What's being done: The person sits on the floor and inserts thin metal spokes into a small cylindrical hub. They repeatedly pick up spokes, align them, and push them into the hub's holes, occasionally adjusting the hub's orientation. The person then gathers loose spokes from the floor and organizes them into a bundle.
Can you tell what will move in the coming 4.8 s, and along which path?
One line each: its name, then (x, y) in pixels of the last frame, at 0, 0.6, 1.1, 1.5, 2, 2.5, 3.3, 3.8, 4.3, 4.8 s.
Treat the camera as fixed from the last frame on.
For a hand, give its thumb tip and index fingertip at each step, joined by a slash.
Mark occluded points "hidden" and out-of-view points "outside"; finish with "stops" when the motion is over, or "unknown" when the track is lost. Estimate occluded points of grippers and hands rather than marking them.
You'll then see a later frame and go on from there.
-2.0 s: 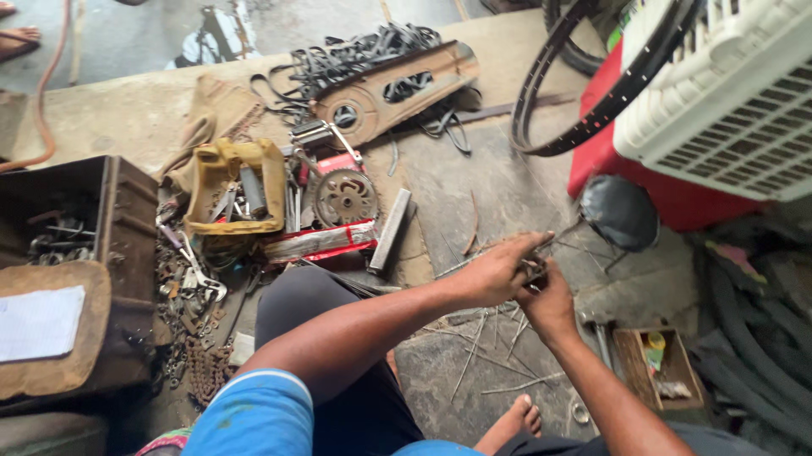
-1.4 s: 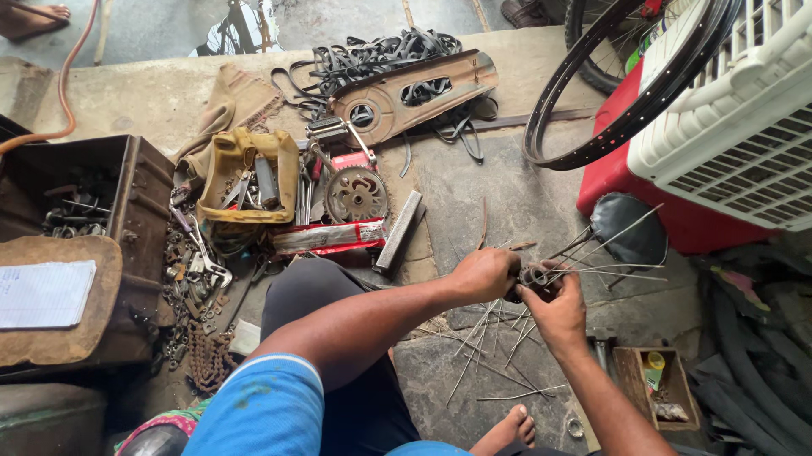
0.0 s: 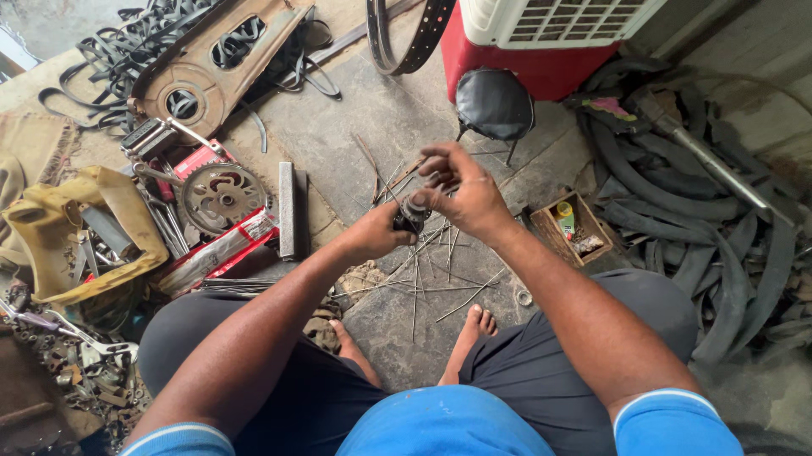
small cylindrical metal wheel hub: (412, 213) (413, 220) (430, 212) (426, 212) (418, 197) (418, 183) (445, 212) (435, 227) (412, 233) (405, 235)
left hand: (414, 240)/(414, 211) (409, 238)/(416, 201) (413, 229)/(424, 219) (413, 229)/(422, 217) (408, 217)/(415, 196) (415, 209)/(413, 192) (398, 236)/(402, 233) (413, 254)/(411, 220) (408, 257)/(419, 243) (405, 260)/(413, 253)
right hand: (414, 199)/(426, 153) (408, 199)/(412, 178) (436, 161)/(437, 175) (442, 154)/(444, 175) (435, 162)/(431, 160) (445, 176)/(434, 173) (478, 188)/(444, 201) (477, 193)/(436, 213) (423, 242)/(407, 220) (419, 245)/(406, 222)

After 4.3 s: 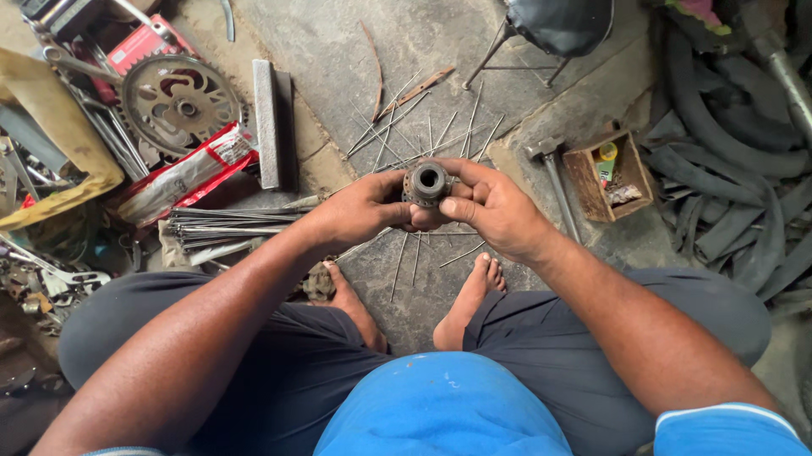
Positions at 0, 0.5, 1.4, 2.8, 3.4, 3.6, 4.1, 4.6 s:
small cylindrical metal wheel hub: (428, 185) (419, 187) (407, 112) (294, 316) (295, 298) (296, 291) (297, 274) (250, 145)
left hand: (420, 213)/(433, 193) (416, 217)/(425, 207) (395, 146)/(393, 104) (313, 319)/(288, 311) (319, 407)/(301, 380) (320, 381)/(324, 374) (307, 292)/(277, 263) (262, 155)/(243, 144)
right hand: (444, 205)/(424, 169) (437, 207)/(421, 169) (469, 167)/(469, 113) (500, 177)/(491, 155) (453, 167)/(444, 143) (487, 177)/(480, 151) (587, 231)/(583, 207) (558, 253)/(558, 231)

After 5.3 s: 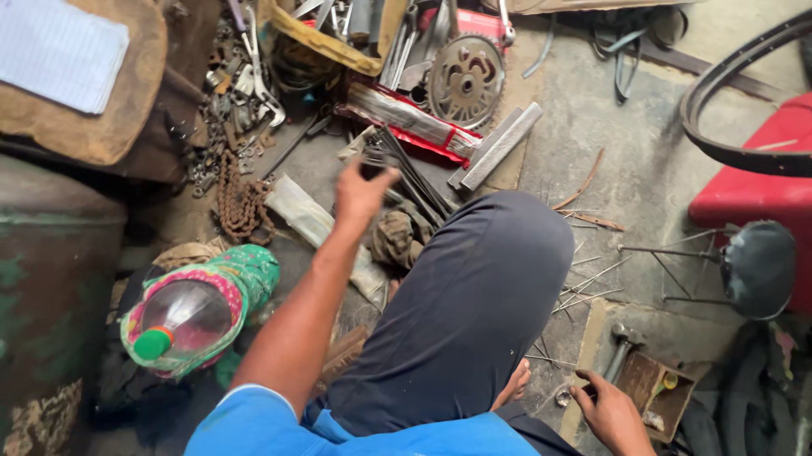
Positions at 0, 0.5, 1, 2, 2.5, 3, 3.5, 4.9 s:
small cylindrical metal wheel hub: (373, 162) (256, 150) (294, 178) (294, 178) (294, 178) hidden hidden hidden
thin curved brown twig: (585, 181) (585, 181) (585, 181) (585, 181) (585, 181) (585, 181) (585, 181) (714, 15)
left hand: (395, 170)/(376, 157) (271, 156)/(257, 143) (418, 187)/(425, 165) (470, 259)/(474, 239) (477, 270)/(482, 254) (476, 269)/(483, 251) (477, 277)/(480, 260) (478, 250)/(475, 237)
right hand: (573, 390)/(580, 374) (569, 397)/(576, 381) (558, 403)/(566, 388) (523, 294)/(524, 290) (477, 274)/(479, 265) (553, 329)/(567, 339) (555, 222)/(561, 202) outside

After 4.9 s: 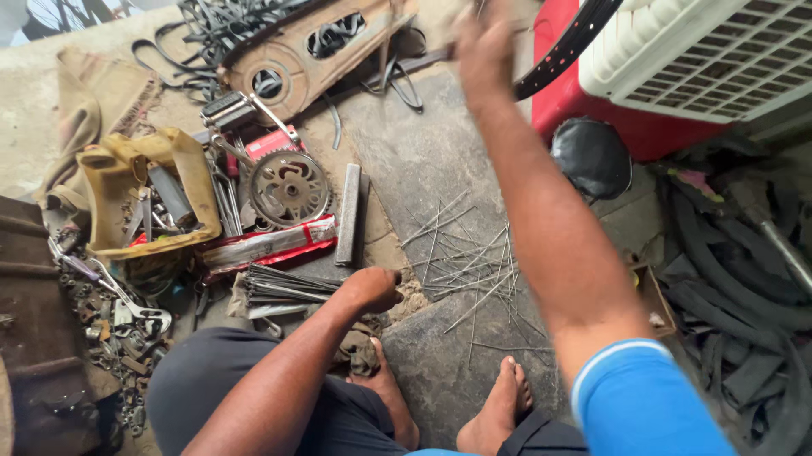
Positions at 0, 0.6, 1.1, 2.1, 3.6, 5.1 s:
thin straight metal spoke: hidden hidden hidden hidden (429, 310) (438, 281)
thin bent metal spoke: hidden hidden hidden hidden (416, 332) (439, 287)
left hand: (400, 297)/(393, 286) (403, 242)/(397, 259) (397, 225)/(399, 239) (416, 307)/(409, 288) (429, 278)/(432, 275) (437, 263)/(442, 253)
right hand: (461, 4)/(466, 23) (431, 246)/(451, 209) (514, 294)/(518, 295) (523, 331)/(515, 325) (438, 319)/(437, 309) (443, 315)/(429, 313)

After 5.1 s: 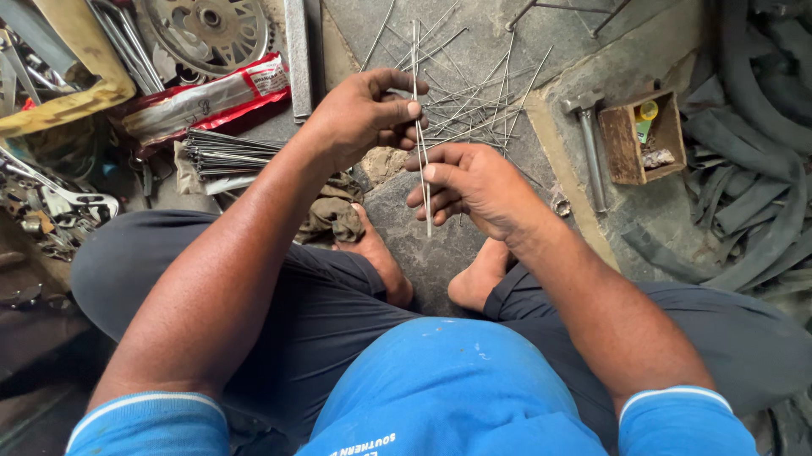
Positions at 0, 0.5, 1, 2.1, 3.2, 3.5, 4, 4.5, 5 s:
thin straight metal spoke: (420, 127) (419, 110) (417, 74) (435, 83) (399, 105) (290, 47) (311, 44) (316, 40) (427, 59)
thin bent metal spoke: (422, 139) (496, 113) (507, 112) (378, 37) stops
left hand: (416, 103)/(423, 90) (420, 101)/(428, 82) (419, 99)/(429, 78) (437, 90)/(442, 76) (402, 126)/(410, 119) (299, 63)/(306, 46) (319, 68)/(328, 62) (328, 65)/(336, 64) (426, 108)/(430, 107)
right hand: (427, 169)/(411, 167) (489, 142)/(477, 138) (507, 136)/(494, 129) (479, 184)/(456, 188) (423, 199)/(413, 196) (445, 186)/(446, 179) (428, 78)/(422, 72) (403, 63)/(399, 62) (425, 18)/(425, 23)

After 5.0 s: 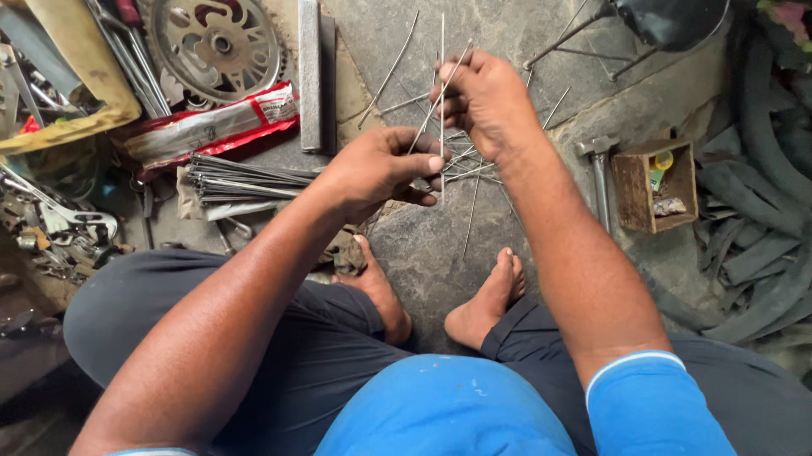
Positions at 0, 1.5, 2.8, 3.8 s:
thin straight metal spoke: (443, 111) (478, 149) (608, 182) (575, 200)
thin metal spoke: (440, 96) (489, 141) (445, 129) (428, 134)
left hand: (438, 162)/(442, 158) (468, 211)/(468, 205) (455, 206)/(472, 173) (437, 203)/(446, 177)
right hand: (443, 66)/(443, 69) (501, 65)/(483, 59) (660, 176)/(657, 171) (607, 200)/(611, 187)

